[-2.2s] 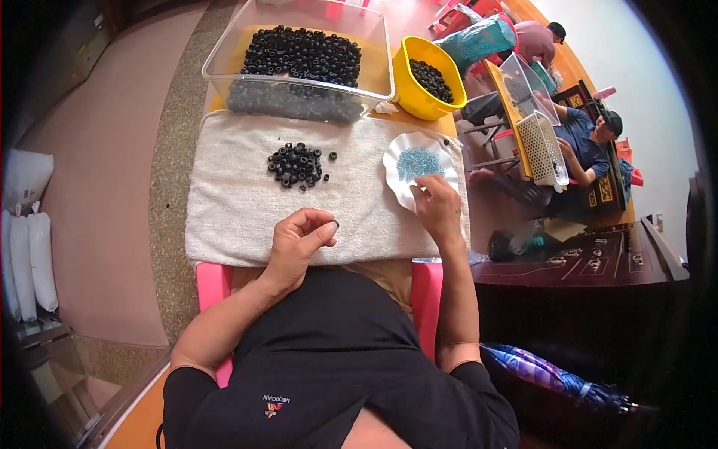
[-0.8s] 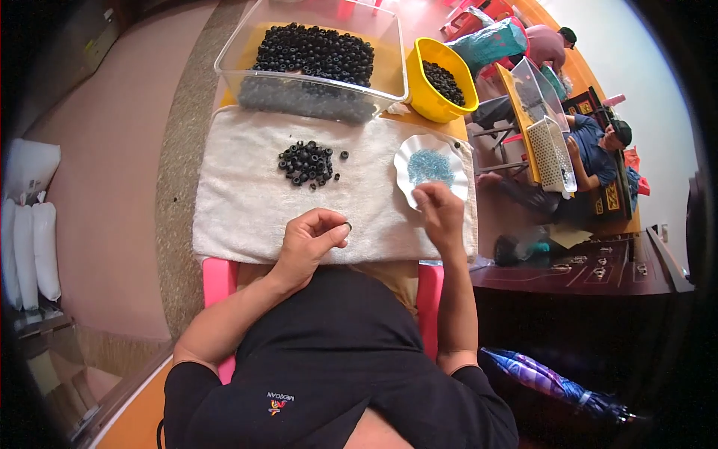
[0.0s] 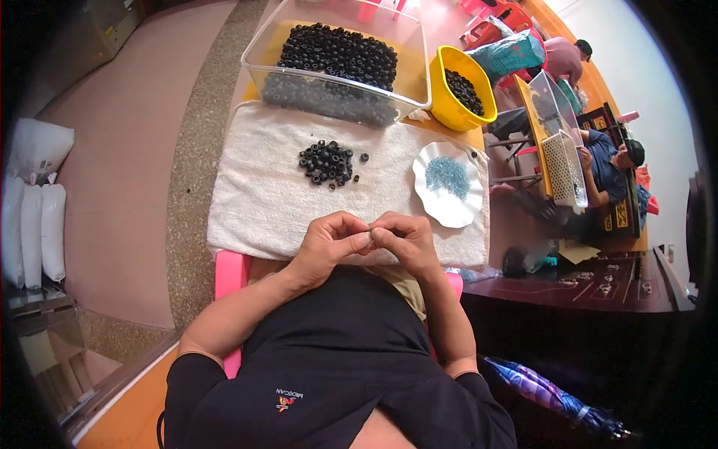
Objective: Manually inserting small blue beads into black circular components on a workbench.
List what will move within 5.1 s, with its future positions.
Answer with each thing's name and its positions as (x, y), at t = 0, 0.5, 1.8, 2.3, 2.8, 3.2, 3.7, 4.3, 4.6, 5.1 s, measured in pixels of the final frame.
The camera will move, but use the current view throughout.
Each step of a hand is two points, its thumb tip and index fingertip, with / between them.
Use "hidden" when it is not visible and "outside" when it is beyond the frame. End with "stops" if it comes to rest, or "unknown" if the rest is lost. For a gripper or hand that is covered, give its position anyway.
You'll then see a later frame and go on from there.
small black cap: (356, 178) (356, 178) hidden hidden hidden (368, 193) (366, 219) stops
left hand: (365, 236)/(366, 232) (355, 221)/(356, 216) (357, 223)/(356, 216) (358, 225)/(357, 220) (358, 225)/(357, 218) (358, 225)/(357, 220) (359, 227)/(359, 220) (365, 234)/(361, 226) (360, 227)/(357, 221) (359, 224)/(355, 218)
right hand: (374, 234)/(369, 234) (372, 214)/(370, 202) (379, 195)/(371, 187) (378, 196)/(369, 185) (380, 201)/(368, 188) (376, 199)/(371, 190) (375, 225)/(369, 219) (375, 234)/(372, 231) (370, 228)/(367, 221) (366, 234)/(369, 214)

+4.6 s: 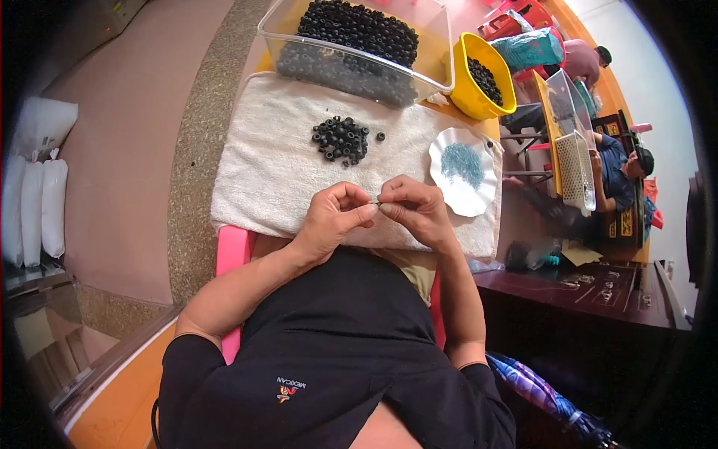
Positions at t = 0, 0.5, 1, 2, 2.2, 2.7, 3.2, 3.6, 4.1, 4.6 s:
black ring-shaped component: (377, 204) (378, 203) (375, 205) (516, 108) hidden hidden hidden hidden hidden hidden
black ring-shaped component: (380, 137) (380, 137) (380, 137) (380, 137) (380, 137) (380, 137) (382, 148) (377, 195) (376, 202) hidden
right hand: (383, 210)/(380, 203) (378, 216)/(384, 195) (373, 215)/(383, 198) (508, 109)/(518, 104) (511, 94)/(519, 89) (390, 149)/(390, 137) (383, 155)/(386, 146) (376, 206)/(376, 192) (371, 216)/(378, 204) (369, 228)/(372, 200)

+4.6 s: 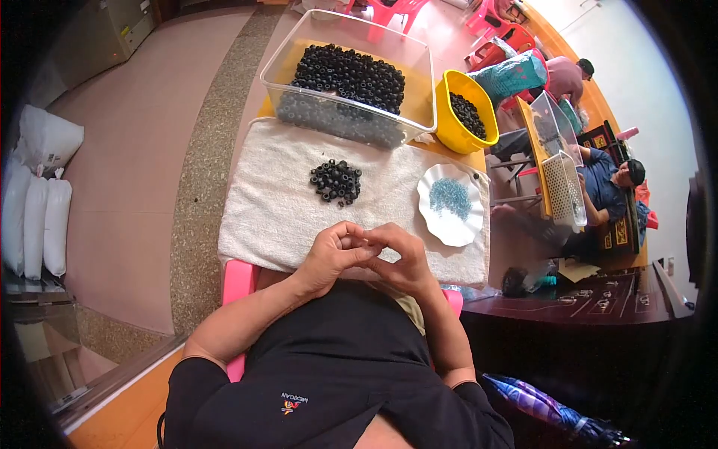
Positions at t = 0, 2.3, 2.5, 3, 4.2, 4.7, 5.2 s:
right hand: (363, 261)/(365, 235) (444, 214)/(444, 209) (444, 215)/(442, 210) (441, 213)/(442, 209) (444, 219)/(442, 212) stops

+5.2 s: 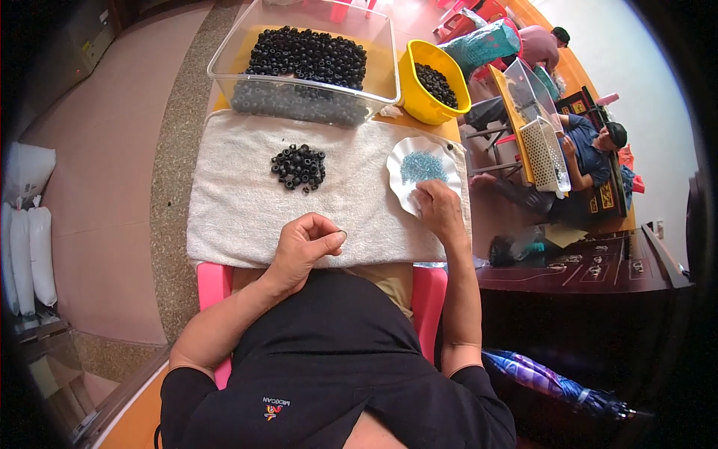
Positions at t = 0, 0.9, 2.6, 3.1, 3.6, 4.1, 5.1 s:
small black cap: (306, 190) (306, 190) (306, 190) (306, 191) (339, 192) (342, 202) (348, 226)
right hand: (420, 192)/(421, 188) (356, 238)/(355, 244) (314, 196)/(316, 188) (318, 195)/(316, 187) (345, 199)/(347, 192) (349, 196)/(346, 188) (355, 225)/(354, 224)

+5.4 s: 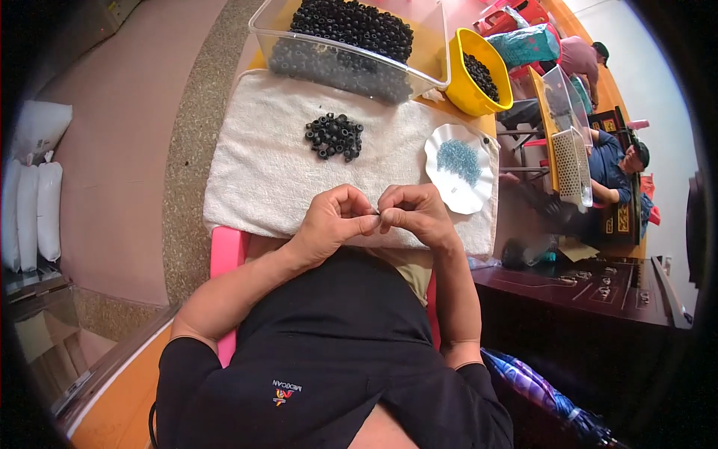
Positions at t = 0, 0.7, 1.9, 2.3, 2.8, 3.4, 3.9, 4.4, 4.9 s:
right hand: (384, 215)/(384, 214) (381, 213)/(376, 211) (383, 222)/(388, 203) (375, 225)/(386, 202) (374, 231)/(383, 208) (375, 231)/(383, 208) (375, 232)/(382, 207) (377, 233)/(380, 213) (386, 225)/(385, 216)

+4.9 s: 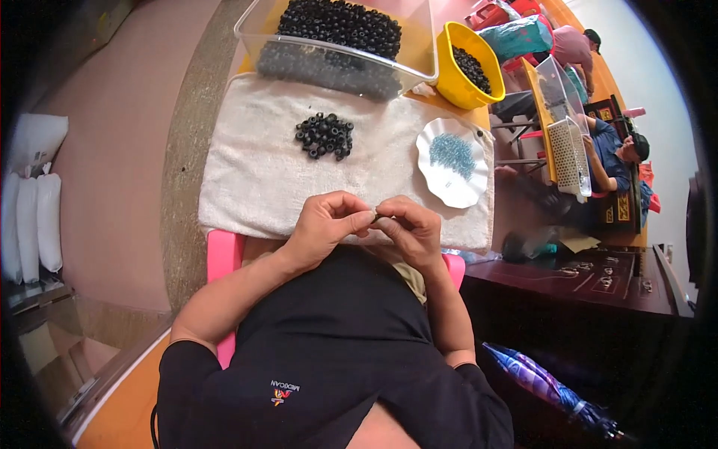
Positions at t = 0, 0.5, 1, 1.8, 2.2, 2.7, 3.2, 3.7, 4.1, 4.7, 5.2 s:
left hand: (368, 215)/(368, 212) (368, 219)/(368, 217) (368, 220)/(371, 215) (366, 215)/(364, 210) (364, 213)/(361, 202) (362, 212)/(357, 201) (363, 215)/(354, 204) (362, 213)/(355, 205) (366, 219)/(364, 211) stops
right hand: (379, 223)/(378, 214) (376, 227)/(377, 219) (379, 226)/(379, 218) (377, 222)/(381, 207) (368, 218)/(378, 201) (366, 215)/(376, 199) (366, 217)/(373, 192) (366, 217)/(370, 195) (373, 225)/(374, 207) (371, 223)/(376, 212) (372, 221)/(380, 216)

